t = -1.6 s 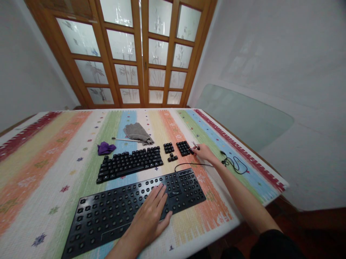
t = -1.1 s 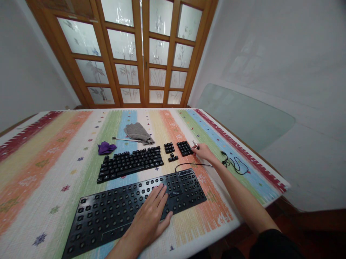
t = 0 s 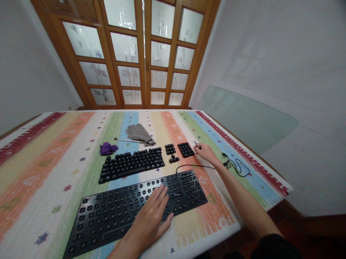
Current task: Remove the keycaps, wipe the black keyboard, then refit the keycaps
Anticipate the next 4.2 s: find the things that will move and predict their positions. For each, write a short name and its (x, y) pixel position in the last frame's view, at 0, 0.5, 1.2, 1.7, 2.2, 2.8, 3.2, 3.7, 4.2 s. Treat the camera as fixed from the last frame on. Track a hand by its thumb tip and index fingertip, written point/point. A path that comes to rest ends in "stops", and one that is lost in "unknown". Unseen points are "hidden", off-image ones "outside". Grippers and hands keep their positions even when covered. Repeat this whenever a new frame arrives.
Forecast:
wire keycap puller with black handle: (198, 146) (179, 145) (160, 143) stops
left hand: (169, 214)/(171, 197) (169, 214)/(172, 197) (170, 215)/(171, 197) (169, 215)/(172, 197) (130, 161)/(133, 158) (129, 152)/(130, 153) (131, 154)/(130, 155) stops
right hand: (196, 149)/(194, 152) (174, 149)/(173, 151) (160, 147)/(160, 146) stops

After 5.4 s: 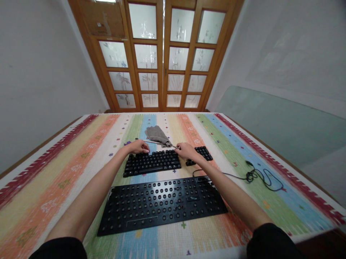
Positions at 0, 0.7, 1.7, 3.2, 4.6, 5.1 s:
left hand: (148, 153)/(148, 153) (141, 155)/(140, 155) (142, 155)/(140, 156) (147, 154)/(144, 155) (151, 154)/(148, 154) (150, 155)/(147, 155)

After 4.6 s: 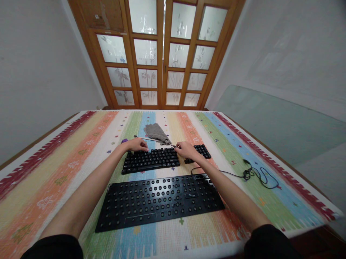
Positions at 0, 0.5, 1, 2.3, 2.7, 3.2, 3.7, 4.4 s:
wire keycap puller with black handle: (176, 146) (176, 146) (176, 147) (160, 141) (159, 142) (159, 142) (158, 142) (199, 134)
left hand: (149, 152)/(146, 152) (149, 152)/(145, 152) (149, 152)/(145, 152) (156, 151)/(155, 151) (155, 151)/(154, 151) (155, 151)/(156, 148) (155, 150)/(156, 147) (134, 148)/(134, 148)
right hand: (176, 148)/(176, 149) (176, 149)/(176, 149) (176, 149)/(176, 149) (161, 149)/(159, 147) (161, 150)/(159, 148) (162, 149)/(159, 147) (162, 149)/(159, 147) (195, 136)/(194, 137)

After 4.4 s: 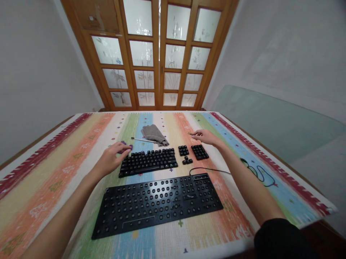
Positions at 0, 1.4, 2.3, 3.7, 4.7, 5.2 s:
black keyboard without keycaps: (158, 201) (169, 197) (167, 195) (173, 203) stops
purple cloth: (125, 147) (125, 147) (124, 147) (117, 167) (121, 194) (119, 192)
wire keycap puller with black handle: (197, 135) (218, 159) stops
left hand: (131, 151)/(131, 151) (119, 196)/(118, 187) (125, 144)/(124, 142) (111, 171)/(113, 168) (117, 185)/(119, 185) (117, 188)/(120, 189)
right hand: (192, 136)/(192, 138) (213, 179)/(209, 171) (215, 180)/(211, 172) (118, 172)/(114, 164) (124, 196)/(124, 194) (122, 191)/(121, 191)

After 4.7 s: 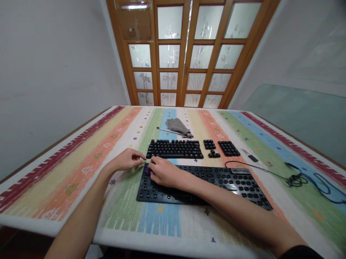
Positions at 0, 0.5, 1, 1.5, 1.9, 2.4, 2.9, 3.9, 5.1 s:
purple cloth: (148, 170) (147, 168) (146, 165) (143, 173) (148, 167) (154, 163) (159, 158) (160, 165) (163, 167)
left hand: (145, 162)/(146, 163) (145, 165)/(147, 167) (144, 166)/(145, 168) (144, 163)/(146, 164) (146, 165)/(146, 167) (146, 166)/(145, 169) (145, 167)/(143, 170) stops
right hand: (150, 173)/(150, 172) (149, 168)/(148, 168) (148, 166)/(147, 166) (146, 173)/(139, 170) (153, 167)/(147, 165) (157, 165)/(152, 164) (161, 160)/(157, 159) (171, 172)/(162, 171) (174, 172)/(162, 169)

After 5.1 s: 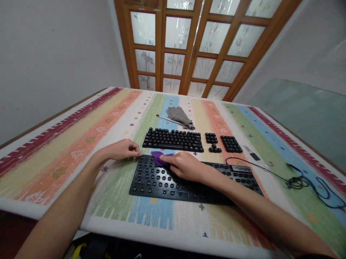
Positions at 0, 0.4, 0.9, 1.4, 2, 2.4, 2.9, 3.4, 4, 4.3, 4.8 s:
purple cloth: (159, 158) (167, 159) (165, 170) (173, 171) (142, 158) (145, 159) (147, 158) (145, 156) (153, 158) (164, 158) (176, 162)
left hand: (141, 155)/(137, 160) (141, 155)/(137, 159) (142, 156)/(136, 159) (142, 156)/(137, 159) (141, 156)/(136, 159) (141, 156)/(138, 158) (146, 159)/(141, 157) (144, 160)/(142, 156) (142, 162)/(142, 158) stops
right hand: (171, 165)/(159, 160) (181, 162)/(169, 160) (184, 176)/(174, 178) (184, 172)/(181, 173) (150, 157)/(148, 156) (154, 162)/(154, 162) (154, 160)/(153, 160) (148, 165)/(144, 166) (160, 163)/(155, 169) (168, 164)/(170, 172) (178, 164)/(182, 174)

